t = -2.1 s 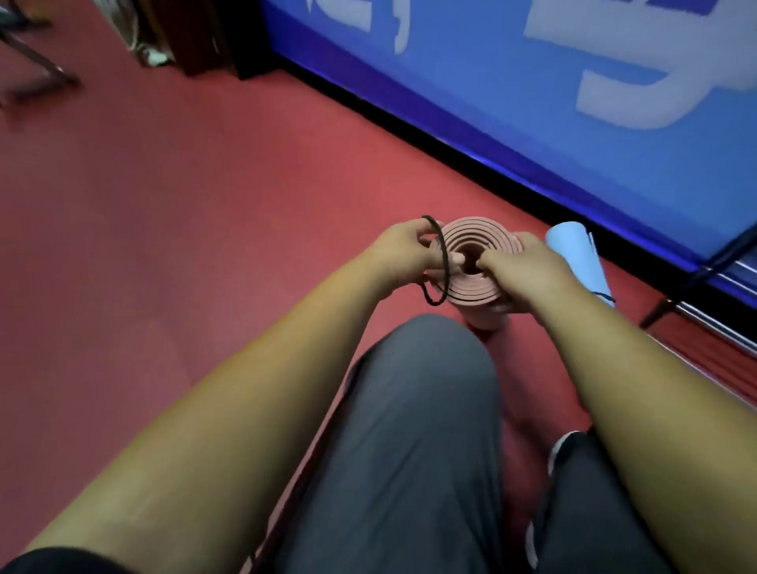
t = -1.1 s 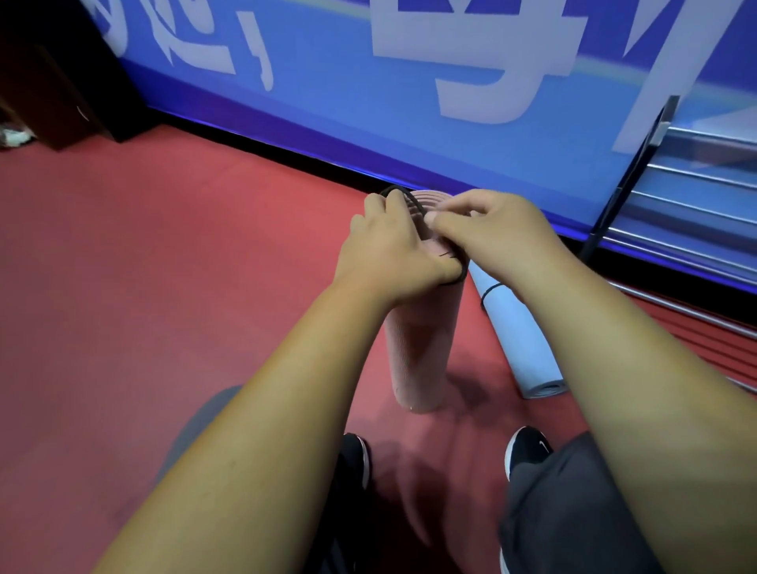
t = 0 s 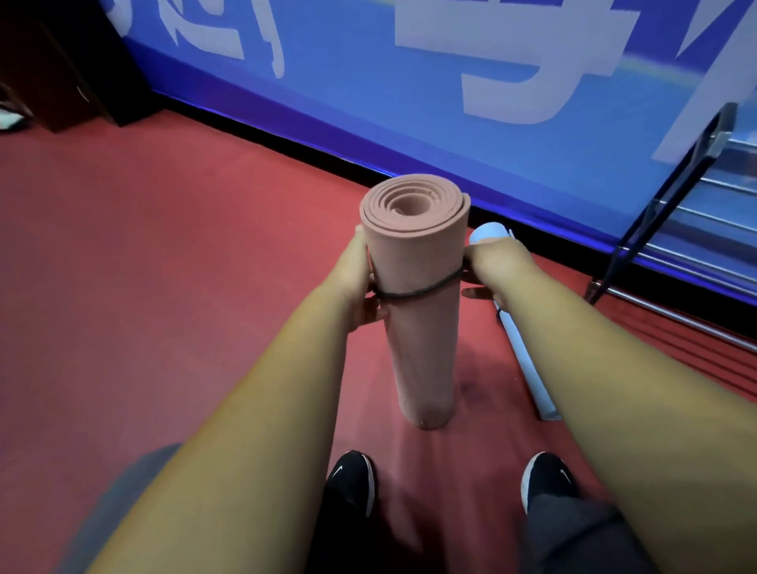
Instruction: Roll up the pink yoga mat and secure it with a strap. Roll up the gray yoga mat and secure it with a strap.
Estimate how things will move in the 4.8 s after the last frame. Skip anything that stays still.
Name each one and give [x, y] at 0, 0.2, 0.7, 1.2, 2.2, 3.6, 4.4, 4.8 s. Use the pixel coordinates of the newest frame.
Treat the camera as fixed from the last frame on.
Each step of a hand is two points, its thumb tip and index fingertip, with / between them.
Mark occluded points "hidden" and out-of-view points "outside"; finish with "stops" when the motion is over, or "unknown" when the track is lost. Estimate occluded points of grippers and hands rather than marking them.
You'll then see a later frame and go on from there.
pink yoga mat: [420, 302] [419, 285] [421, 270] [421, 270] [456, 320] [461, 293] stops
black elastic strap: [419, 291] [422, 302] [419, 335] [425, 331] [458, 278] stops
left hand: [378, 226]/[393, 265] [382, 256]/[397, 279] [391, 309]/[397, 310] [402, 324]/[402, 315] [478, 212]/[479, 239] [470, 373]/[473, 353] unknown
right hand: [458, 264]/[454, 254] [455, 287]/[449, 278] [452, 319]/[444, 320] [456, 325]/[447, 314] [501, 210]/[491, 247] [516, 366]/[505, 356] outside outside

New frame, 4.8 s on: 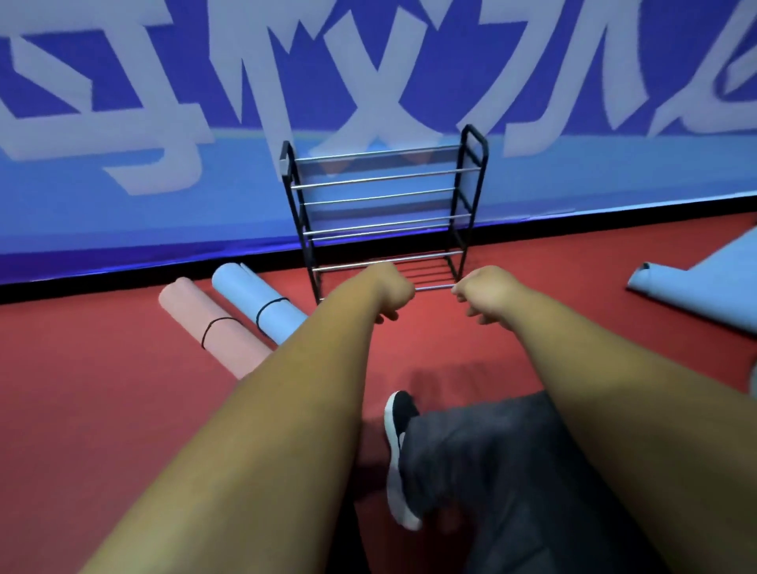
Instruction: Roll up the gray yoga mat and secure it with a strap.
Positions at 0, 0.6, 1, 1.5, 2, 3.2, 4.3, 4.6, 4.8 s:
gray yoga mat: [752, 381] [752, 381] [752, 381] [752, 381] [752, 381] [743, 345] [592, 347] [580, 331] [577, 349]
left hand: [402, 292]/[402, 302] [510, 334]/[508, 342] [610, 348]/[604, 354] [634, 335]/[626, 342] [657, 376]/[647, 383] [643, 364]/[632, 385] [463, 356]/[442, 355] [533, 395]/[530, 372] [506, 422]/[511, 393]
right hand: [460, 295]/[460, 305] [575, 359]/[571, 367] [656, 374]/[648, 379] [687, 375]/[681, 384] [736, 424]/outside [651, 393]/[652, 383] [510, 378]/[525, 388] [547, 389]/[557, 403] [551, 415]/[554, 425]

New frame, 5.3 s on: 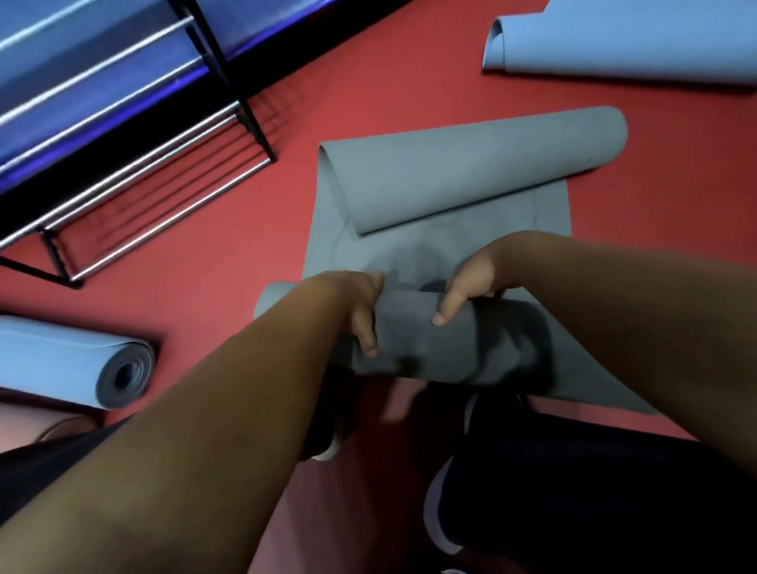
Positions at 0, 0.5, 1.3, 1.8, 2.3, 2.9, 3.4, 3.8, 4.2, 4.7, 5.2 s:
gray yoga mat: [444, 260] [434, 247] [455, 251] [455, 258] [459, 245] [450, 253] [449, 266] [450, 270] [453, 266] [460, 262] [460, 272]
left hand: [367, 359]/[370, 300] [307, 310]/[320, 196] [400, 370]/[379, 247] [390, 326]/[359, 231] [402, 295]/[380, 194] [359, 348]/[319, 249] [340, 374]/[327, 292] [339, 362]/[343, 286] [346, 367]/[344, 305] [352, 331]/[388, 286] [371, 384]/[378, 291]
right hand: [440, 334]/[451, 326] [477, 284]/[468, 220] [534, 389]/[543, 257] [539, 335]/[566, 229] [578, 318]/[634, 247] [567, 411]/[593, 302] [593, 381]/[595, 331] [605, 400]/[647, 327] [597, 367]/[632, 318] [587, 356]/[588, 315] [597, 434]/[596, 365]

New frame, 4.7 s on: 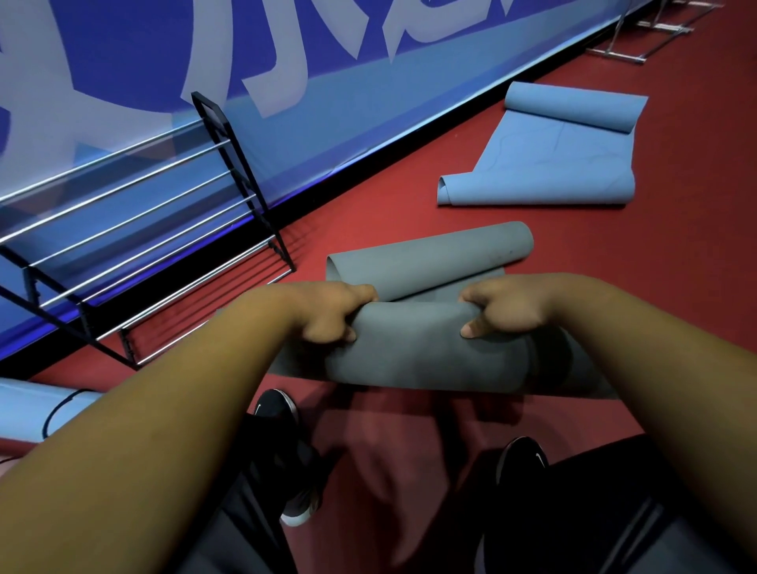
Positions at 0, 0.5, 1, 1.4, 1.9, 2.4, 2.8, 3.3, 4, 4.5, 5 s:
left hand: [349, 338]/[366, 316] [360, 365]/[363, 322] [367, 349]/[371, 316] [371, 357]/[374, 328] [380, 371]/[389, 328] [385, 364]/[385, 334] [388, 362]/[394, 329] [394, 373]/[395, 329] [396, 362]/[396, 313] [391, 343]/[386, 310] [382, 352]/[383, 296]
right hand: [460, 337]/[464, 322] [468, 373]/[466, 343] [465, 359]/[458, 346] [462, 358]/[455, 342] [464, 368]/[461, 348] [445, 366]/[445, 328] [449, 368]/[451, 340] [443, 365]/[447, 339] [445, 360]/[449, 321] [454, 362]/[445, 297] [451, 348]/[457, 321]

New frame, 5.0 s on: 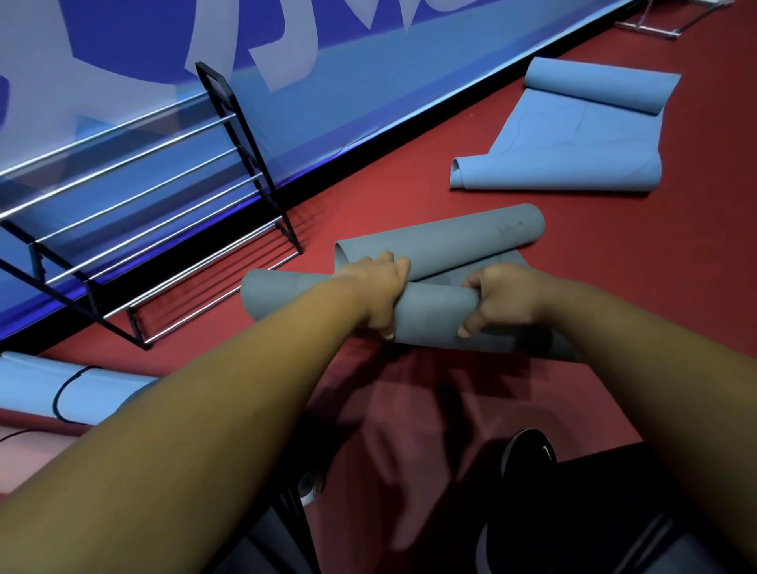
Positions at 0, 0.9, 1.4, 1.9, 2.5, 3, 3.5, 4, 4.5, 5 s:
left hand: [390, 340]/[393, 282] [381, 333]/[384, 284] [387, 342]/[382, 290] [390, 336]/[387, 297] [393, 344]/[396, 291] [402, 337]/[395, 303] [394, 337]/[395, 291] [394, 329]/[392, 284] [388, 323]/[387, 285] [364, 257]/[323, 251]
right hand: [463, 339]/[470, 311] [457, 337]/[460, 297] [460, 334]/[461, 288] [453, 358]/[449, 280] [454, 345]/[460, 318] [452, 348]/[448, 282] [448, 345]/[447, 277] [461, 337]/[450, 261] [448, 340]/[440, 247] [463, 322]/[457, 268]

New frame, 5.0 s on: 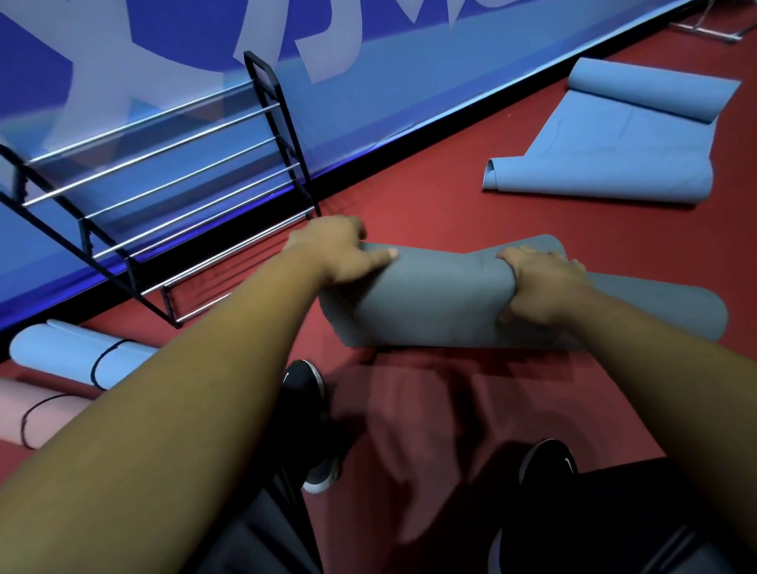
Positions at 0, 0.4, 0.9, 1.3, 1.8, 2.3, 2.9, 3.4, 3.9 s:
gray yoga mat: [473, 298] [476, 302] [482, 323] [490, 332] [483, 335] [469, 311] [435, 305] [448, 303] [461, 296]
left hand: [403, 251]/[360, 243] [372, 231]/[361, 253] [435, 255]/[414, 275] [455, 280]/[426, 279] [460, 281]/[421, 279] [383, 251]/[377, 273] [403, 327]/[397, 261] [389, 328]/[387, 289] [425, 324]/[434, 260]
right hand: [498, 324]/[494, 268] [504, 334]/[505, 279] [530, 364]/[541, 324] [516, 371]/[524, 338] [505, 374]/[513, 333] [493, 347]/[484, 288] [427, 338]/[432, 277] [461, 330]/[454, 257] [468, 334]/[472, 277]

